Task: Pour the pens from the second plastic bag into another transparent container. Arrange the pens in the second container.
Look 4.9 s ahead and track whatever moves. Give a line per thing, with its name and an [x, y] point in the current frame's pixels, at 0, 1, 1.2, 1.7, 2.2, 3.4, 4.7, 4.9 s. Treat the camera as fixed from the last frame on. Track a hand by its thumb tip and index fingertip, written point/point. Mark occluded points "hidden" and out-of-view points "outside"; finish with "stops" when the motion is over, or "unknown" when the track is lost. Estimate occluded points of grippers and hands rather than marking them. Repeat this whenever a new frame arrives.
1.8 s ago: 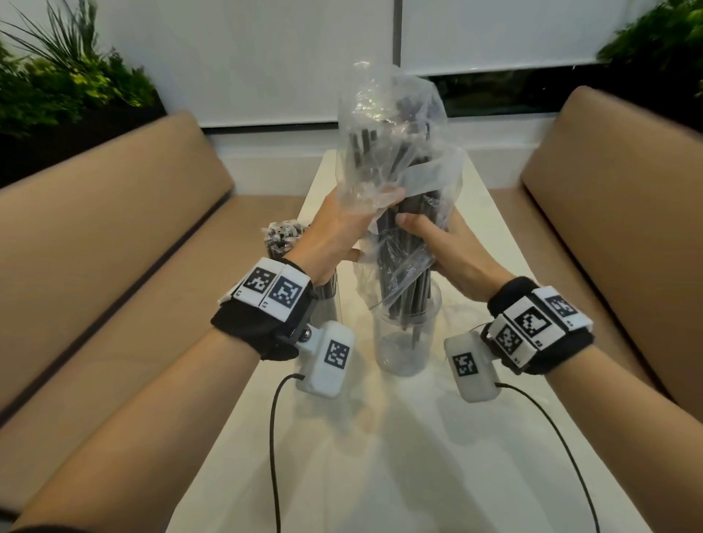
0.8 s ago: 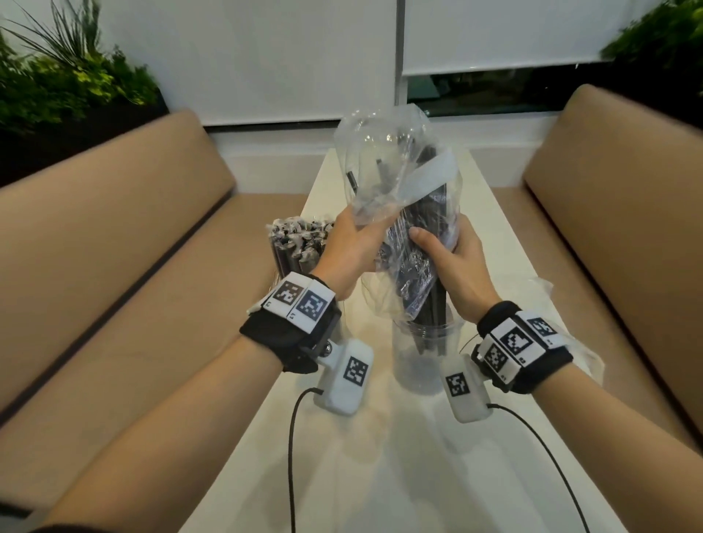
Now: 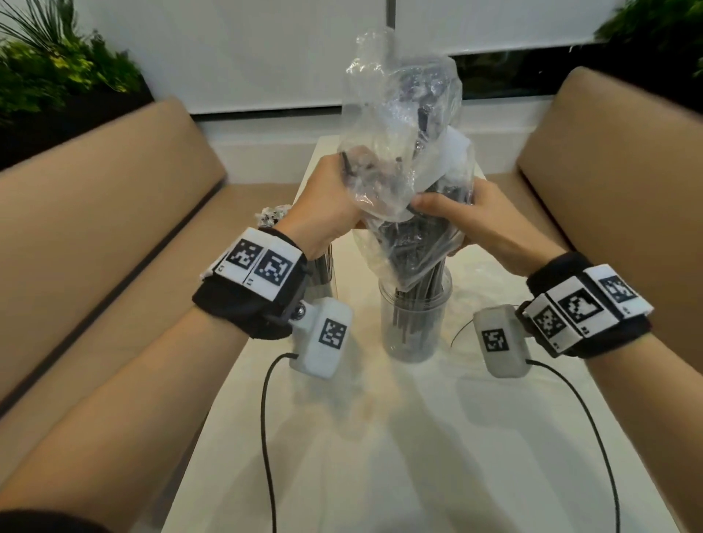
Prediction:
bundle of wrapped black pens: [414, 251] [414, 283] stops
clear plastic bag: [406, 159] [409, 168] [406, 189] [412, 170] [405, 62] [522, 490] stops
left hand: [395, 203]/[386, 183] [370, 195]/[367, 180] [392, 193]/[393, 204] [370, 181]/[360, 149] [313, 14]/[305, 15] unknown
right hand: [414, 199]/[413, 185] [436, 197]/[444, 209] [437, 175]/[457, 138] [483, 120]/[458, 130] outside unknown

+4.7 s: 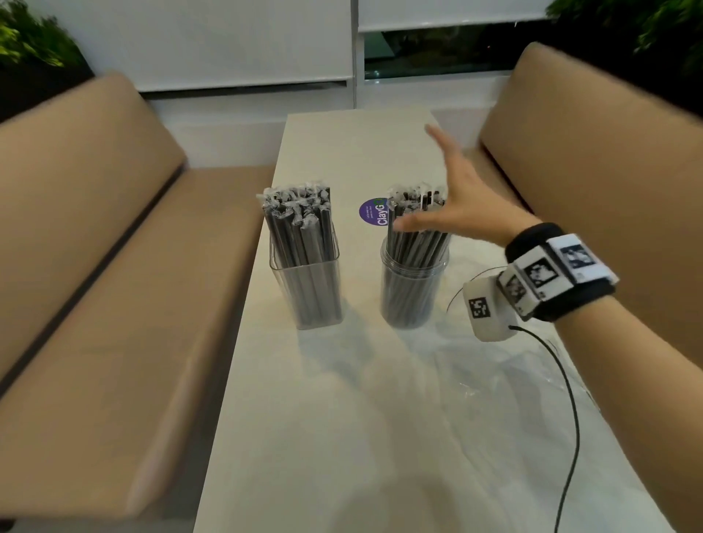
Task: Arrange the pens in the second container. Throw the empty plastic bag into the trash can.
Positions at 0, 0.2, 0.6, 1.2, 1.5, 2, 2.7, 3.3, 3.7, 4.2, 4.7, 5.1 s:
clear plastic bag: [511, 412] [511, 412] [511, 412] [511, 412] [511, 412] [511, 412] [511, 412] [511, 412] [511, 412] [469, 424] [389, 378] [405, 411]
clear zip bag with blue seal: [483, 284] [483, 284] [483, 284] [483, 284] [483, 284] [483, 284] [483, 284] [483, 284] [483, 284] [483, 284] [497, 288] [482, 345]

